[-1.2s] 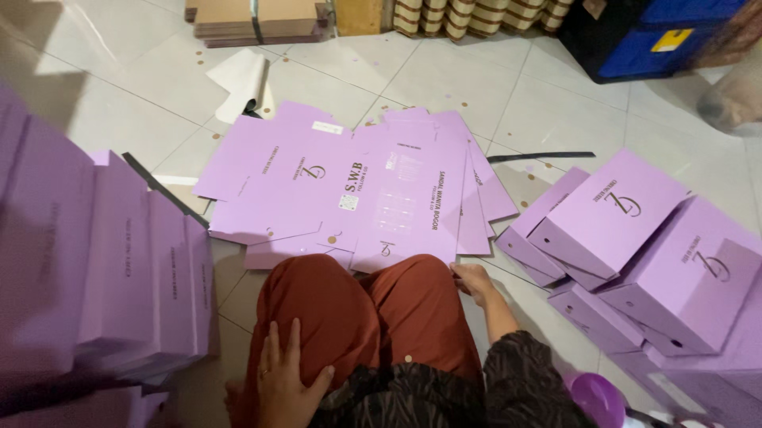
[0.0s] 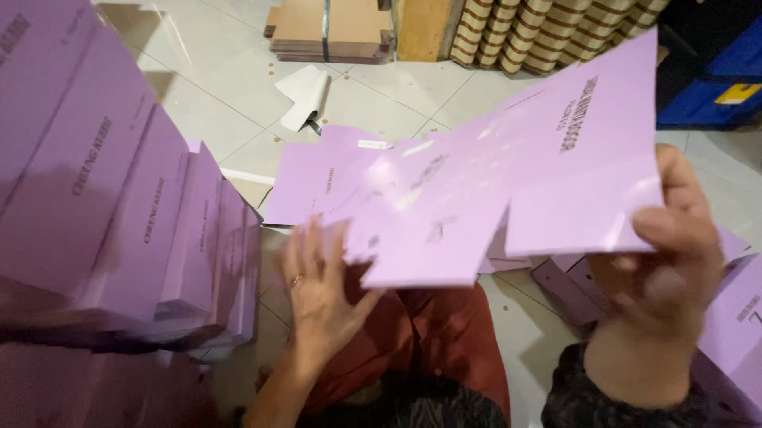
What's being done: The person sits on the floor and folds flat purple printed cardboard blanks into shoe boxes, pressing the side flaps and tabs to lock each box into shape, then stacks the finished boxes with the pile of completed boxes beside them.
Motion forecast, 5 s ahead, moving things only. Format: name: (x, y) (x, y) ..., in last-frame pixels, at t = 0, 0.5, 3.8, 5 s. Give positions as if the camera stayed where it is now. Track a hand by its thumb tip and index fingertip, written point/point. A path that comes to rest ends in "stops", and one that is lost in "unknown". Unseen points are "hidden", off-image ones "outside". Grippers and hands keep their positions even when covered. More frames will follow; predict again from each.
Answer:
purple printed cardboard box blank: (458, 184) (340, 94) (363, 231) (383, 301)
left hand: (379, 281)/(337, 228) (341, 189)/(342, 195) (375, 250)/(341, 232) (366, 289)/(337, 255)
right hand: (643, 214)/(635, 203) (552, 241)/(556, 199) (431, 335)/(441, 287) (414, 333)/(430, 292)

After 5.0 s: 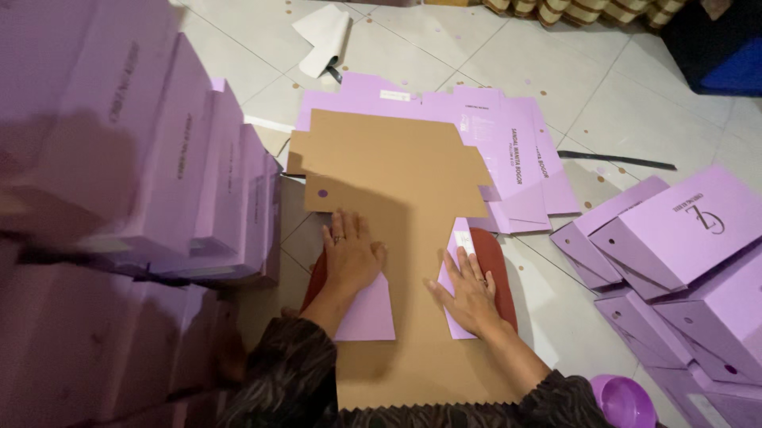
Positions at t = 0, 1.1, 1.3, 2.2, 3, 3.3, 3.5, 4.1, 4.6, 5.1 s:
purple printed cardboard box blank: (399, 256) (430, 245) (428, 230) (432, 200) (425, 222) (427, 227) (431, 234) (430, 209) (418, 225) (418, 219)
left hand: (385, 242)/(359, 209) (348, 326)/(371, 301) (362, 292)/(365, 281) (384, 214)/(366, 182) (385, 300)/(371, 283) (381, 318)/(367, 299) (284, 313)/(268, 289) (318, 277)/(305, 240) (342, 239)/(327, 227) (386, 348)/(399, 296)
right hand: (427, 285)/(445, 249) (511, 350)/(488, 301) (512, 319)/(498, 289) (486, 228)/(514, 213) (500, 322)/(508, 295) (500, 342)/(499, 323) (496, 348)/(493, 323) (500, 276)/(513, 238) (514, 315)/(533, 313) (493, 318)/(505, 304)

